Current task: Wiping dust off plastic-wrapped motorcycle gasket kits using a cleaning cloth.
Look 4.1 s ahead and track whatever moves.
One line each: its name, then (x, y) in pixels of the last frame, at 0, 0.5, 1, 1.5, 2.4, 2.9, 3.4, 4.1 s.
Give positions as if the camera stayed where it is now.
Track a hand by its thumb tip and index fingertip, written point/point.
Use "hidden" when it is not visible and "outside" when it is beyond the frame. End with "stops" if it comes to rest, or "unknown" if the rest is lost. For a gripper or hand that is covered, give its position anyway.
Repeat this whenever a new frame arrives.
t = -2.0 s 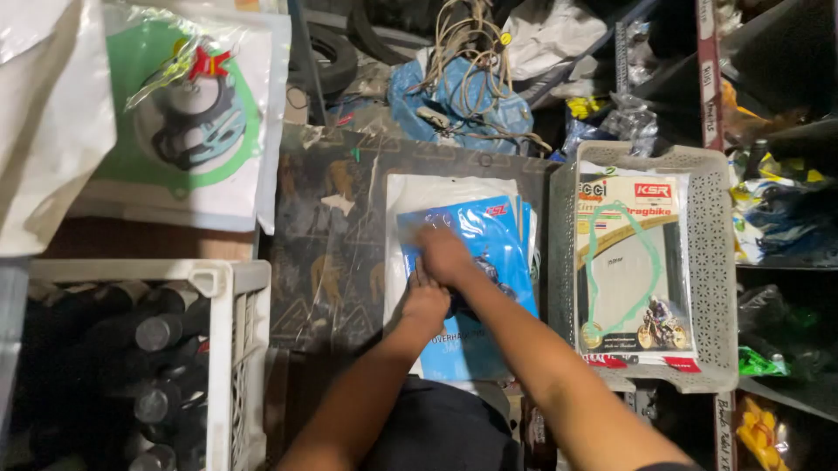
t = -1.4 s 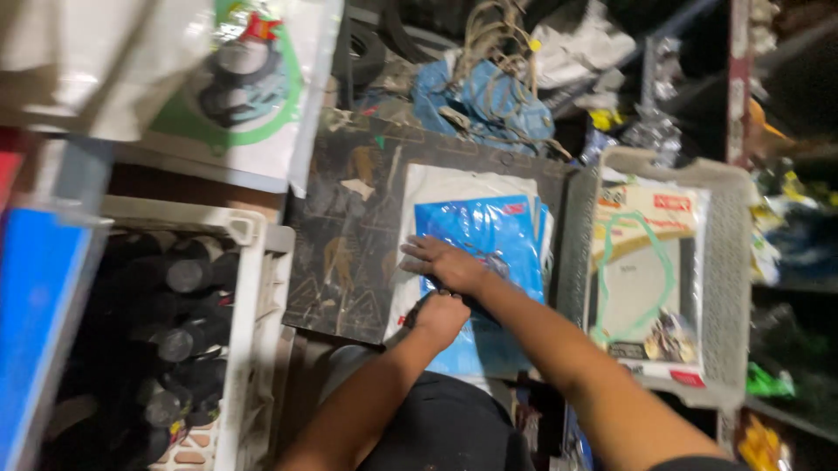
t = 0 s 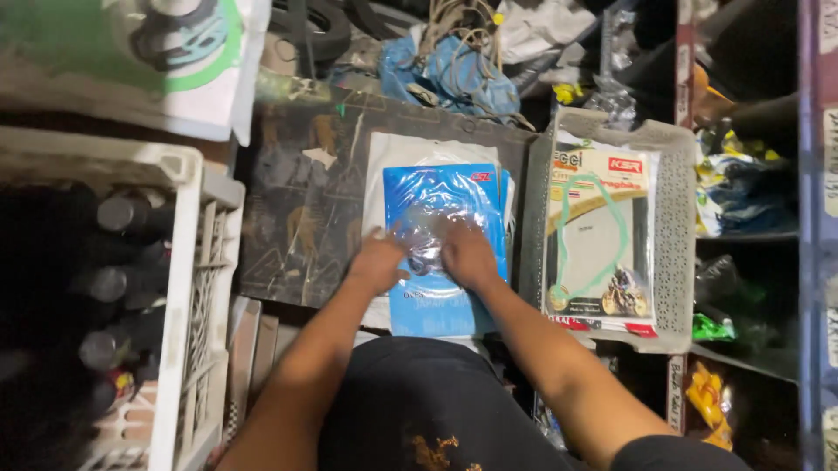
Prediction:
blue and white plastic-wrapped gasket kit: (444, 249) (449, 245) (455, 235) (456, 227) (454, 243) (452, 247) (410, 245) (405, 240)
small grey cleaning cloth: (429, 225) (411, 247) (472, 216) (421, 249) (505, 262) (432, 290) (423, 308) (431, 213)
left hand: (405, 276)/(403, 257) (396, 277)/(394, 224) (408, 269)/(405, 213) (406, 289)/(398, 223) (408, 311)/(405, 262) (391, 306)/(397, 266) (408, 313)/(416, 278) (397, 314)/(415, 280)
right hand: (443, 248)/(447, 225) (413, 265)/(403, 239) (462, 238)/(478, 217) (409, 282)/(411, 249) (474, 286)/(495, 263) (420, 335)/(423, 300) (414, 343)/(410, 310) (430, 222)/(446, 193)

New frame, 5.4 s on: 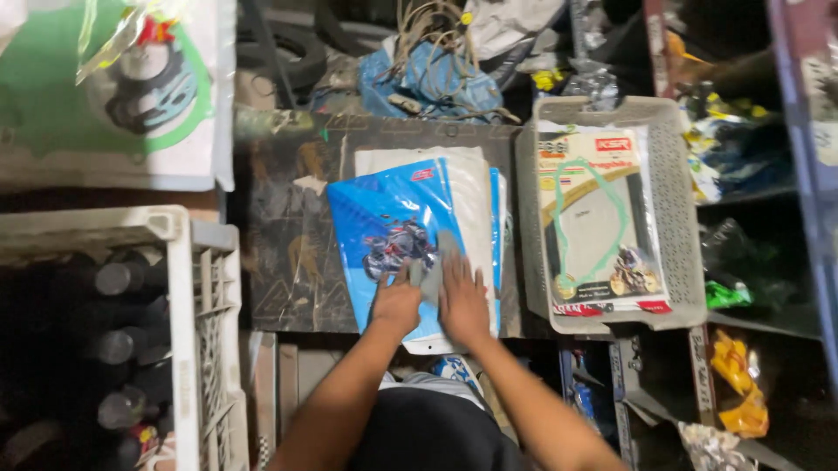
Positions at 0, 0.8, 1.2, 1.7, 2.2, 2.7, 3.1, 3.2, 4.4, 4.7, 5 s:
blue and white plastic-wrapped gasket kit: (399, 249) (410, 263) (452, 238) (472, 249) (433, 248) (432, 237) (427, 240) (432, 237) (435, 247) stops
small grey cleaning cloth: (437, 267) (445, 294) (435, 303) (420, 297) (427, 285) (464, 216) (454, 214) (401, 237) (452, 179) (390, 205) (380, 215)
left hand: (416, 316)/(415, 293) (442, 308)/(428, 291) (422, 269)/(433, 269) (412, 262)/(410, 259) (408, 315)/(398, 259) (395, 304)/(395, 252) (391, 304)/(392, 251) (390, 300)/(392, 252) (390, 286)/(397, 258) (390, 284)/(396, 261) (389, 285)/(387, 276)
right hand: (441, 291)/(445, 261) (450, 290)/(456, 281) (442, 315)/(444, 294) (429, 312)/(423, 292) (412, 322)/(402, 299) (452, 232)/(455, 208) (426, 231)/(426, 209) (392, 263)/(386, 242) (432, 190)/(444, 168) (384, 233)/(378, 218) (380, 235)/(374, 221)

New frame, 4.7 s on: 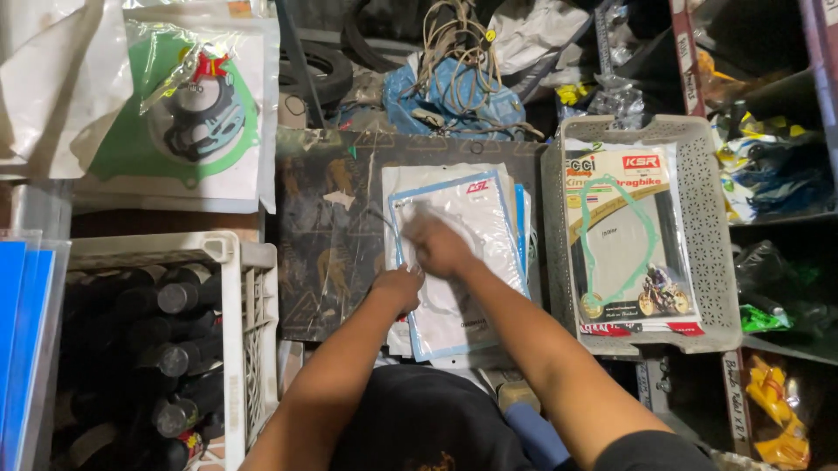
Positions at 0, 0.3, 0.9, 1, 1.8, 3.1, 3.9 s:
small grey cleaning cloth: (418, 222) (408, 232) (451, 210) (471, 203) (480, 196) (481, 225) (516, 244)
right hand: (412, 250)/(406, 235) (408, 252)/(402, 237) (434, 229)/(434, 208) (447, 219)/(456, 191) (458, 201)/(478, 177) (460, 244)/(465, 212) (494, 265)/(498, 233)

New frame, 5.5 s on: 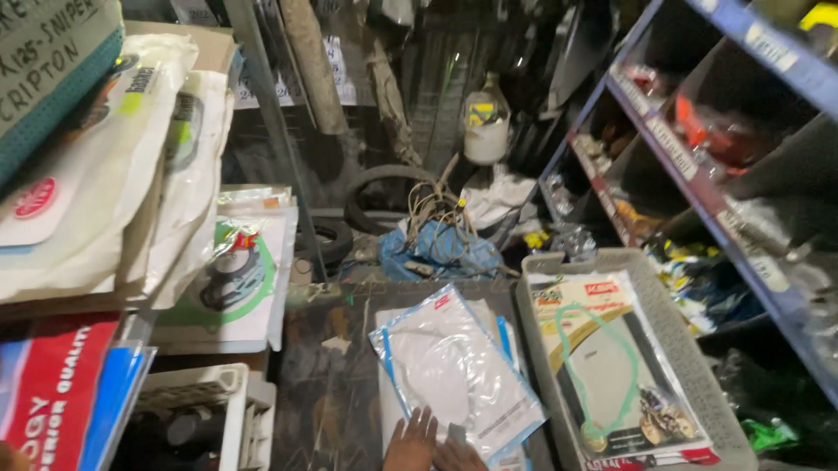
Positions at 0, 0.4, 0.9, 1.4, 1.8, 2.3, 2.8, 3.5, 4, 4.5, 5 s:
blue and white plastic-wrapped gasket kit: (454, 377) (461, 367) (458, 364) (453, 368) (456, 379) (453, 373) (457, 382) (461, 396) (458, 401) (462, 399) (464, 390)
small grey cleaning cloth: (457, 437) (456, 440) (479, 415) (509, 388) (455, 447) (507, 393) (453, 418) (460, 442) (485, 375) (444, 371) (427, 365)
left hand: (446, 441)/(441, 405) (444, 458)/(441, 406) (454, 463)/(440, 405) (451, 434)/(432, 412) (441, 430)/(424, 389) (440, 447)/(431, 392) (422, 462)/(433, 413) (420, 432)/(407, 401) (381, 420)/(378, 417) (401, 418)/(398, 403) (406, 423)/(405, 401)
right hand: (456, 441)/(448, 426) outside/(440, 446) (485, 450)/(469, 421) (495, 417)/(488, 386) outside/(443, 447) (484, 420)/(479, 387) (468, 454)/(442, 427) outside/(446, 455) (479, 397)/(471, 376) (441, 392)/(431, 367) (422, 387)/(412, 374)

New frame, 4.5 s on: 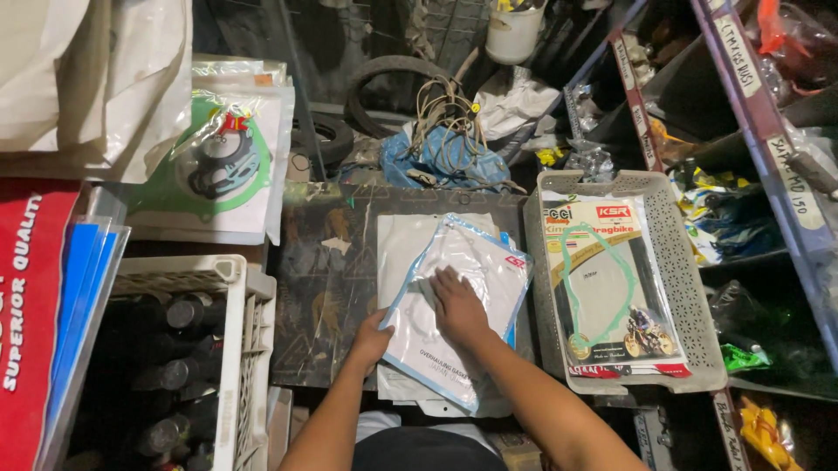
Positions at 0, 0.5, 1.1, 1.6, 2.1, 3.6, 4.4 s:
blue and white plastic-wrapped gasket kit: (453, 314) (456, 306) (457, 295) (456, 300) (454, 341) (460, 331) (452, 326)
small grey cleaning cloth: (439, 287) (422, 280) (400, 307) (435, 280) (423, 348) (414, 255) (488, 268)
left hand: (391, 326)/(389, 312) (396, 330)/(396, 311) (382, 330)/(381, 326) (383, 335)/(382, 329) (395, 333)/(394, 326) (398, 360)/(409, 341) (398, 353)/(411, 340)
right hand: (434, 306)/(426, 282) (415, 300)/(406, 286) (412, 329)/(398, 316) (438, 304)/(425, 279) (428, 377)/(410, 351) (414, 280)/(400, 258) (477, 294)/(475, 267)

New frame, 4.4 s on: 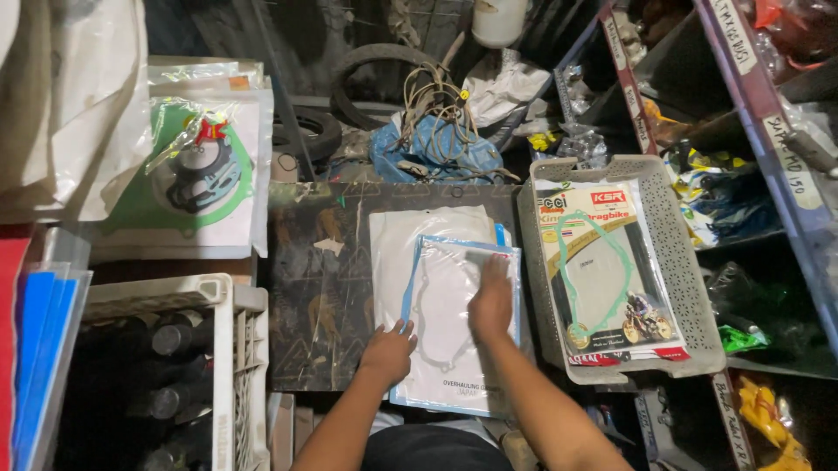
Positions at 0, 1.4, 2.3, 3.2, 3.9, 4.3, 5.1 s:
blue and white plastic-wrapped gasket kit: (457, 324) (472, 326) (456, 305) (463, 285) (468, 275) (511, 272) (465, 286)
small grey cleaning cloth: (491, 264) (481, 367) (506, 331) (486, 314) (517, 324) (514, 360) (505, 309)
left hand: (404, 355)/(416, 340) (444, 393)/(420, 344) (413, 343)/(403, 339) (416, 334)/(408, 324) (419, 329)/(403, 321) (483, 314)/(491, 311) (453, 366)/(446, 327)
right hand: (481, 291)/(477, 264) (481, 401)/(479, 370) (511, 360)/(503, 334) (485, 360)/(470, 328) (508, 324)/(519, 316) (502, 375)/(506, 359) (485, 347)/(486, 314)

